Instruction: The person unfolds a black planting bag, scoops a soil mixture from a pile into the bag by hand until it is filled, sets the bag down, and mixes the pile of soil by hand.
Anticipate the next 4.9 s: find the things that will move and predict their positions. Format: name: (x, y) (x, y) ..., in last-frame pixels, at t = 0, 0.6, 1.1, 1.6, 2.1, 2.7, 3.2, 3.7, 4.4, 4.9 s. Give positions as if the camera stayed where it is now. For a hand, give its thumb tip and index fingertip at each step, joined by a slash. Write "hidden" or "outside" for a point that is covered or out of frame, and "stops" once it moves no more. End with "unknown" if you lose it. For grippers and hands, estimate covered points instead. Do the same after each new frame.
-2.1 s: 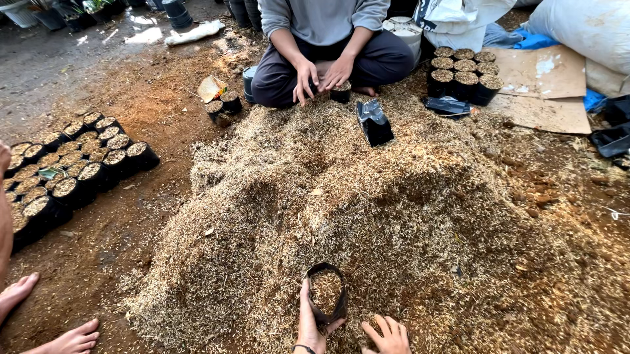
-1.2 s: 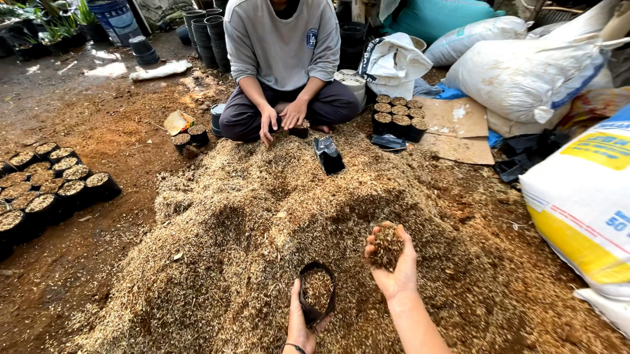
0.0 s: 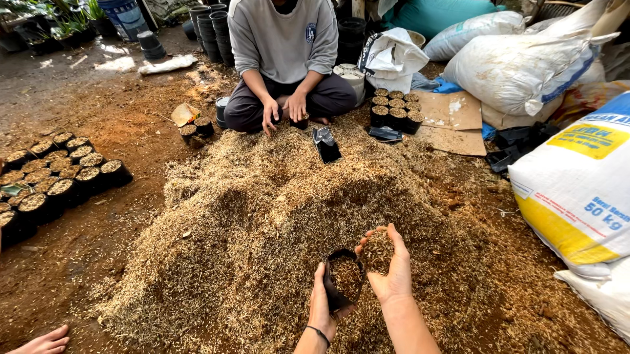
black planting bag: (344, 279) (344, 278) (325, 274) (333, 266) (334, 280) (314, 279) (311, 276) (283, 269) (266, 260) (268, 263)
left hand: (320, 264)/(333, 273) (319, 262)/(332, 268) (305, 264)/(329, 263) (308, 258)/(324, 264) (312, 265)/(326, 268) (289, 264)/(317, 269) (286, 260)/(307, 265) (259, 261)/(284, 259) (237, 261)/(260, 258) (242, 262)/(262, 257)
right hand: (390, 224)/(380, 229) (362, 237)/(356, 240) (294, 294)/(316, 251) (335, 259)/(360, 220) outside (310, 334)/(333, 256) (302, 307)/(327, 257) (378, 234)/(399, 216) (369, 166)/(402, 153) (462, 169)/(501, 172)

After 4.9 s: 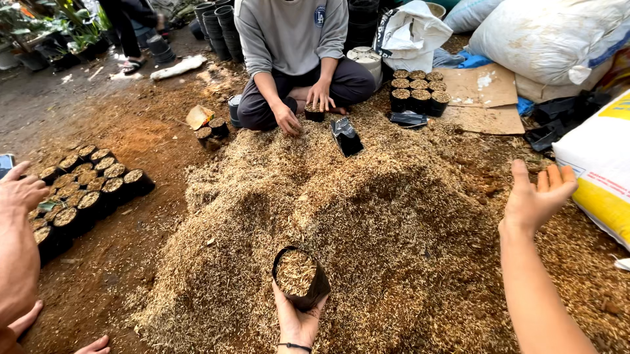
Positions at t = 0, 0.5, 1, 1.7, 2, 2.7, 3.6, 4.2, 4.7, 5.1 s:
black planting bag: (300, 278) (301, 273) (300, 271) (288, 274) (291, 273) (294, 280) (308, 275) (330, 283) (350, 286) (359, 292)
left hand: (272, 280)/(292, 272) (274, 275)/(292, 270) (274, 276)/(294, 269) (201, 251)/(227, 242) (139, 227)/(168, 216) (47, 192)/(80, 177) (275, 278)/(304, 266) (301, 280)/(311, 276) (326, 279)/(334, 277) (335, 281)/(345, 285)
right hand: (518, 165)/(569, 167) (411, 173)/(441, 155) (484, 173)/(504, 165) (332, 299)/(333, 279) unknown

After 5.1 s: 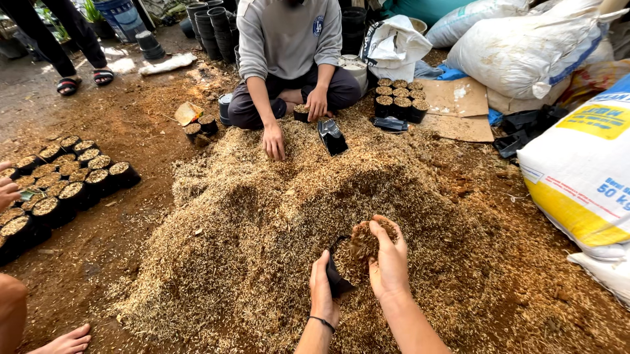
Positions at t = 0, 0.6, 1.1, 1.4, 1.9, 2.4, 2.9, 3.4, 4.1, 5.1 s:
black planting bag: (344, 265) (331, 261) (329, 268) (329, 262) (346, 262) (351, 255) (354, 256) (363, 253) (292, 254) (297, 265)
left hand: (323, 255)/(331, 260) (305, 255)/(327, 254) (314, 252)/(324, 255) (307, 254)/(322, 256) (318, 245)/(340, 249) (316, 249)/(337, 249) (316, 250)/(345, 247) (329, 246)/(349, 248) (270, 257)/(297, 249) (276, 261)/(295, 259)
right hand: (373, 226)/(374, 218) (392, 231)/(397, 228) (326, 273)/(340, 238) (321, 282)/(326, 244) (331, 297)/(342, 253) (333, 282)/(355, 235) (343, 272)/(369, 228) (342, 281)/(357, 244) (364, 263)/(378, 251) (354, 286)/(351, 282)

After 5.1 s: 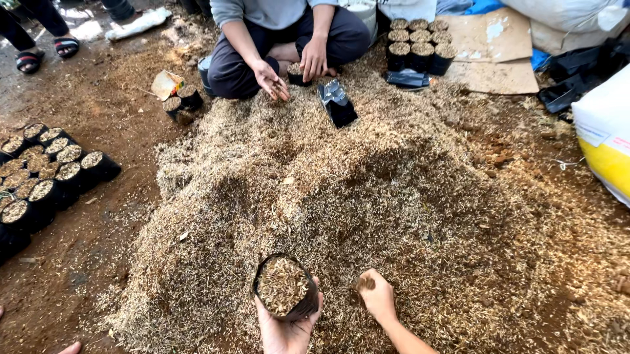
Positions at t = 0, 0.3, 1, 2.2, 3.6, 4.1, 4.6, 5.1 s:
black planting bag: (285, 287) (299, 274) (309, 285) (321, 278) (327, 275) (337, 280) (354, 294) (350, 292)
left hand: (255, 288)/(283, 274) (264, 280)/(282, 273) (276, 278)/(305, 259) (283, 279)/(299, 275) (281, 284)/(314, 269) (274, 287)/(319, 269) (308, 288)/(338, 284) (307, 289)/(338, 281)
right hand: (361, 286)/(357, 280) (352, 225)/(346, 225) (278, 324)/(275, 267) (299, 327)/(316, 260) (357, 347)/(360, 263) outside/(347, 261) outside/(351, 279) outside/(360, 271)

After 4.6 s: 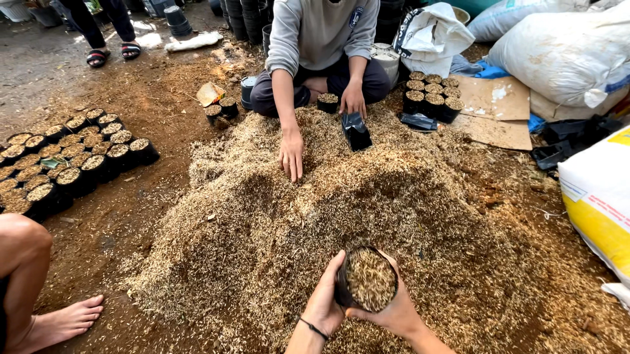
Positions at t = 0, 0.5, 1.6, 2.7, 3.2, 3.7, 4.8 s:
black planting bag: (366, 279) (363, 277) outside outside outside stops
left hand: (337, 253)/(358, 260) (338, 253)/(357, 260) outside (377, 317)/(364, 308) (379, 325)/(369, 311) (397, 319)/(384, 301) outside/(401, 343)
right hand: (348, 314)/(370, 255) (345, 320)/(379, 246) outside outside outside outside outside

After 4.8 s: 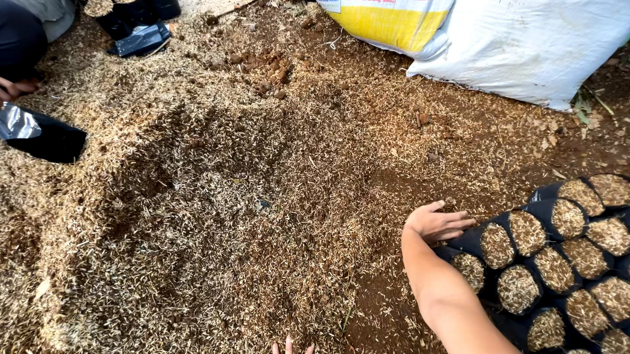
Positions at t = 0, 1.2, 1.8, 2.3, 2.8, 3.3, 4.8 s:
left hand: (324, 348)/(311, 323) outside/(286, 334) outside outside outside outside (206, 348)/outside
right hand: (442, 200)/(468, 210) (228, 213)/(240, 188) (300, 282)/(323, 255) outside/(14, 202) (12, 267)/(14, 213) outside/(105, 337) (66, 309)/(98, 233)

